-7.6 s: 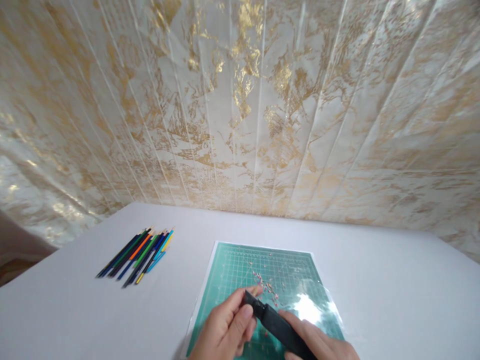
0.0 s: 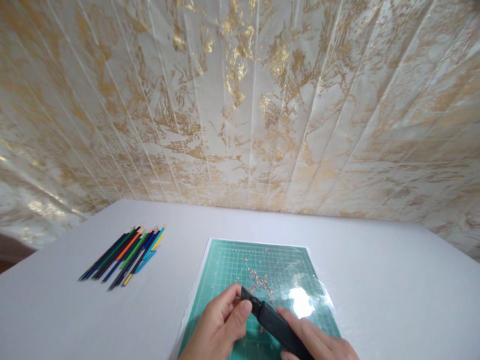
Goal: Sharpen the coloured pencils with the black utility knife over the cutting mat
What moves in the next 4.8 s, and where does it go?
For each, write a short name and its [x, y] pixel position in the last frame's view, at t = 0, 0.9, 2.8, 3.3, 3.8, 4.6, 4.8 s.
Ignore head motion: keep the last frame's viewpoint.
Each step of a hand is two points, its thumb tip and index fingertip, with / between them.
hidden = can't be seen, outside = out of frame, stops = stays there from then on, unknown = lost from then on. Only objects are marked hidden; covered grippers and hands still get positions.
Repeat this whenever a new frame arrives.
black utility knife: hidden hidden hidden hidden [288, 309] [297, 293] [295, 295]
pink coloured pencil: hidden [249, 298] [245, 300] [238, 299] [232, 297] stops
left hand: [251, 297]/[249, 313] [252, 300]/[254, 305] [252, 303]/[255, 313] [252, 296]/[245, 320] [247, 293]/[246, 297] [245, 291]/[242, 291] [244, 290]/[243, 300]

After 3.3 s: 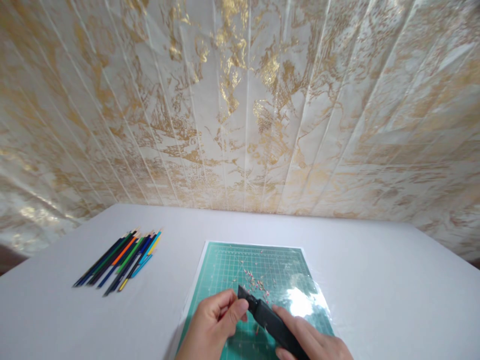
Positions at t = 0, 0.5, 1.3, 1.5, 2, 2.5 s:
black utility knife: hidden [284, 309] [292, 292] [289, 295] [291, 292] [288, 304]
pink coloured pencil: [234, 300] [228, 299] [228, 293] [228, 295] [225, 317] [225, 314]
left hand: [247, 296]/[241, 321] [243, 294]/[243, 298] [241, 291]/[238, 292] [239, 290]/[239, 301] [234, 290]/[244, 308] [225, 284]/[236, 303]

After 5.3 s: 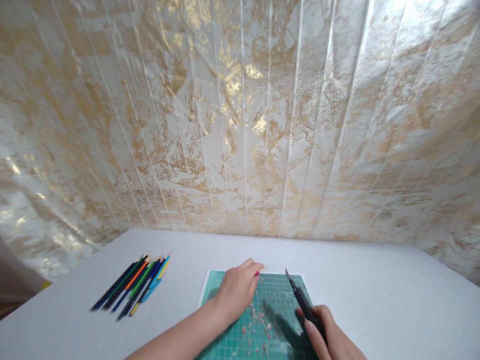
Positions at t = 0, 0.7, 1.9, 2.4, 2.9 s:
black utility knife: hidden [322, 297] [319, 295] [307, 286] [300, 271]
pink coloured pencil: [257, 274] hidden [213, 308] [223, 310] [234, 312]
left hand: [256, 277]/[268, 274] [290, 287]/[288, 276] [228, 329]/[227, 300] outside/[258, 309] [236, 314]/[241, 320]

